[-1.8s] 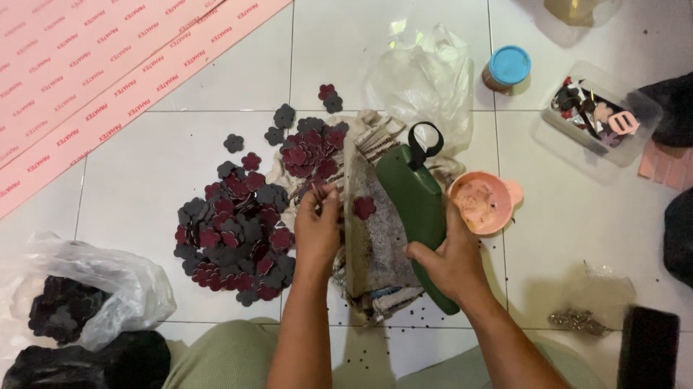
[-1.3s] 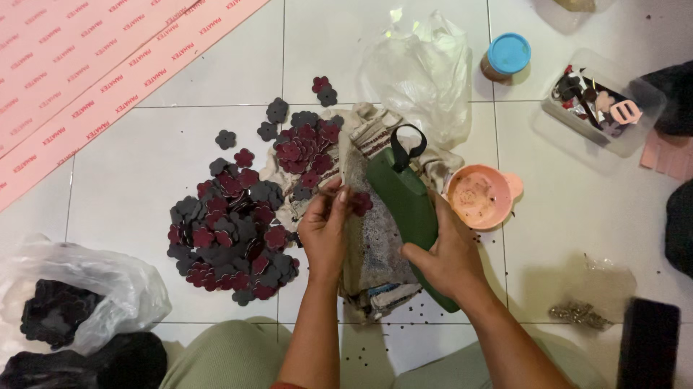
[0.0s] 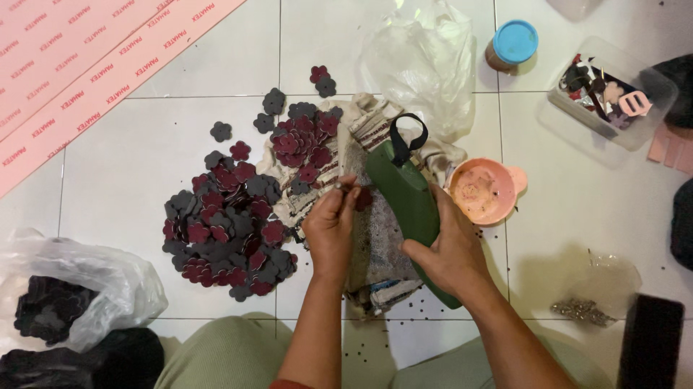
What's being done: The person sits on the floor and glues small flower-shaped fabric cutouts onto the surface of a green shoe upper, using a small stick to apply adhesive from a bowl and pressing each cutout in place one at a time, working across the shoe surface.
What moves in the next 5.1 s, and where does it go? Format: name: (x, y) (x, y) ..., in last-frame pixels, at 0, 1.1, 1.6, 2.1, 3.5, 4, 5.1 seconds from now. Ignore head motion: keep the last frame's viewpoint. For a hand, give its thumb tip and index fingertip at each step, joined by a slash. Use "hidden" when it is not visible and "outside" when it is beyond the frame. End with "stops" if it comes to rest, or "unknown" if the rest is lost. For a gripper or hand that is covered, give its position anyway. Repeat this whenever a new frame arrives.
green shoe last with black loop: (413, 212) (462, 210) (448, 211) (446, 213) (436, 204) (419, 208) (421, 206)
small metal punch stick: (344, 187) hidden hidden (371, 182) (274, 149) (269, 183) (332, 186)
maroon flower cutout: hidden hidden hidden hidden hidden (275, 181) (362, 190)
left hand: (353, 192)/(353, 189) (370, 198)/(378, 172) (378, 193)/(379, 170) (373, 187)/(371, 176) (286, 144)/(284, 136) (277, 188)/(263, 177) (346, 191)/(333, 180)
right hand: (407, 247)/(437, 186) (441, 270)/(486, 192) (441, 264)/(474, 207) (429, 255)/(466, 186) (427, 234)/(446, 182) (412, 238)/(438, 177) (413, 231)/(436, 181)

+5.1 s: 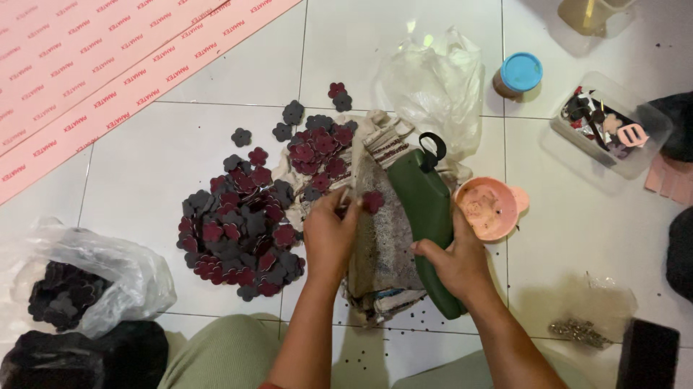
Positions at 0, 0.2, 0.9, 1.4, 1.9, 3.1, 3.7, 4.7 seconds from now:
green shoe last with black loop: (428, 221) (426, 222) (425, 224) (425, 224) (424, 225) (558, 259) (421, 222) (455, 216)
small metal punch stick: (342, 198) (323, 188) (339, 191) (344, 192) (365, 191) hidden hidden (365, 193)
left hand: (356, 203)/(343, 192) (339, 189)/(343, 177) (351, 189)/(348, 175) (355, 192)/(354, 180) (371, 196)/(372, 188) (388, 201)/(388, 182) (391, 199)/(392, 186) (377, 209)/(365, 187)
right hand: (419, 246)/(443, 199) (418, 248)/(442, 196) (418, 252)/(447, 199) (417, 253)/(445, 200) (419, 256)/(443, 206) (418, 275)/(455, 215) (412, 254)/(441, 198) (442, 234)/(462, 201)

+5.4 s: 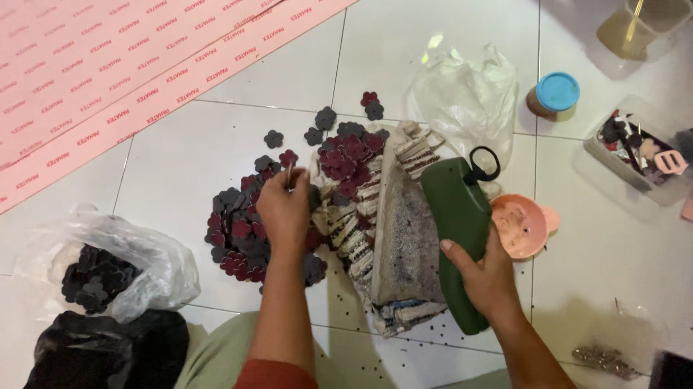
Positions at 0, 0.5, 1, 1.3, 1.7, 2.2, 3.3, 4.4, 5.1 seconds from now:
green shoe last with black loop: (460, 232) (447, 234) (448, 234) (446, 233) (445, 242) (444, 249) (453, 240) stops
small metal punch stick: (291, 173) (299, 200) (381, 207) (362, 204) (369, 204) (376, 227) (387, 225) (358, 202) (368, 206)
maroon flower cutout: hidden hidden (389, 210) (385, 206) (383, 205) (393, 237) (399, 238) stops
left hand: (307, 173)/(298, 169) (304, 203)/(297, 198) (395, 211)/(388, 212) (372, 205)/(363, 201) (383, 208)/(370, 201) (391, 238)/(378, 232) (388, 229)/(392, 219) (352, 199)/(356, 192) (365, 204)/(365, 199)
right hand: (447, 243)/(465, 216) (437, 246)/(460, 211) (438, 245)/(461, 213) (436, 245)/(459, 214) (434, 273)/(462, 212) (434, 275)/(460, 217) (438, 255)/(478, 213) (435, 257)/(472, 212) (436, 261)/(471, 217)

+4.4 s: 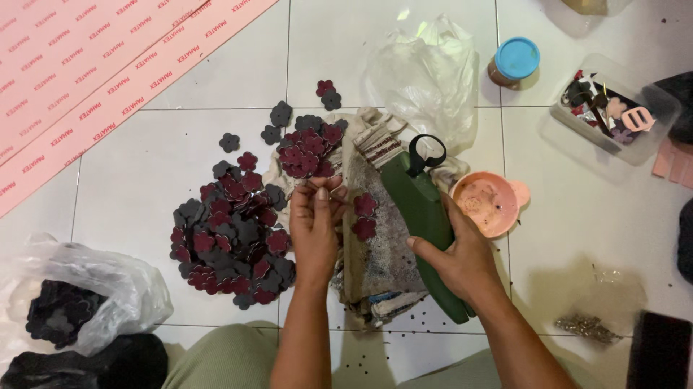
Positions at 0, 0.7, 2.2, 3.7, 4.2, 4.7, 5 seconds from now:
green shoe last with black loop: (424, 224) (425, 225) (425, 229) (428, 241) (431, 235) stops
small metal punch stick: (328, 194) (340, 197) hidden (376, 186) (347, 225) (347, 232) (351, 232)
left hand: (322, 192)/(326, 185) (337, 196)/(337, 190) (376, 208)/(382, 188) (375, 186)/(374, 173) (354, 226)/(351, 212) (348, 230)/(349, 225) (356, 234)/(358, 228)
right hand: (412, 242)/(446, 191) (413, 246)/(447, 196) (418, 252)/(452, 196) (420, 264)/(448, 206) (422, 254)/(445, 207) (416, 250)/(440, 202) (418, 252)/(442, 207)

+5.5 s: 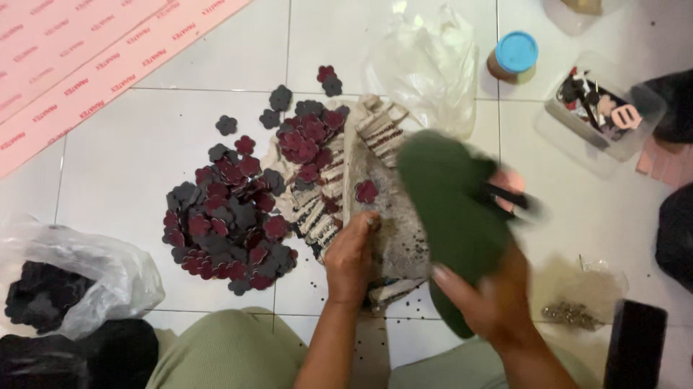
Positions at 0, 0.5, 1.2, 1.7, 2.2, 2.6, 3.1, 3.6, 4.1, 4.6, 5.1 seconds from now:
green shoe last with black loop: (460, 225) (423, 249) (639, 297) (440, 252) (440, 256) (450, 227) (441, 226) (442, 225) (439, 226) (431, 227) (427, 226)
small metal punch stick: hidden hidden hidden hidden hidden (355, 214) (354, 192) (254, 162) (271, 178) (257, 186) (345, 191)
maroon flower cutout: (371, 223) (371, 223) (371, 223) (371, 223) (371, 223) (373, 220) (369, 197) hidden hidden hidden hidden
left hand: (368, 225)/(371, 212) (383, 223)/(387, 202) (390, 218)/(400, 195) (387, 203)/(381, 182) (354, 207)/(349, 197) (364, 216)/(355, 210) (366, 198)/(354, 188) (270, 161)/(260, 163) (281, 182)/(268, 170) (267, 185)/(257, 183) (362, 189)/(357, 193)
right hand: (443, 275)/(462, 222) (416, 281)/(445, 212) (496, 304)/(521, 232) (425, 276)/(460, 206) (433, 272)/(447, 233) (442, 241)/(451, 218) (432, 241)/(445, 217) (432, 238)/(445, 214) (428, 238)/(444, 210) (421, 240)/(442, 208) (417, 240)/(438, 208)

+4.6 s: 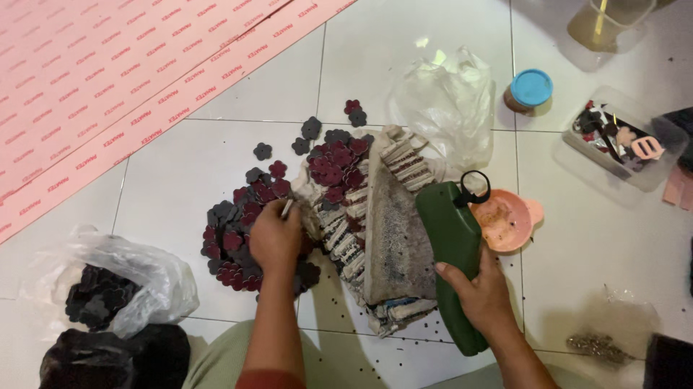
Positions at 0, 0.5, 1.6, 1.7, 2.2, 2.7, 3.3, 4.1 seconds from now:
green shoe last with black loop: (453, 253) (448, 252) (446, 255) (446, 256) (445, 257) (513, 257) (492, 245) (469, 243)
small metal punch stick: (287, 209) (369, 216) (353, 219) (354, 220) (365, 221) hidden hidden hidden
left hand: (297, 208)/(287, 206) (385, 214)/(381, 218) (360, 217)/(353, 213) (361, 219)/(354, 217) (373, 221)/(372, 218) (395, 227)/(395, 208) (406, 218)/(406, 199) (409, 219)/(410, 199)
right hand: (442, 265)/(464, 235) (439, 266)/(460, 234) (433, 268)/(465, 226) (436, 271)/(463, 234) (433, 274)/(468, 227) (484, 309)/(513, 251) (475, 292)/(498, 242) (447, 294)/(481, 240)

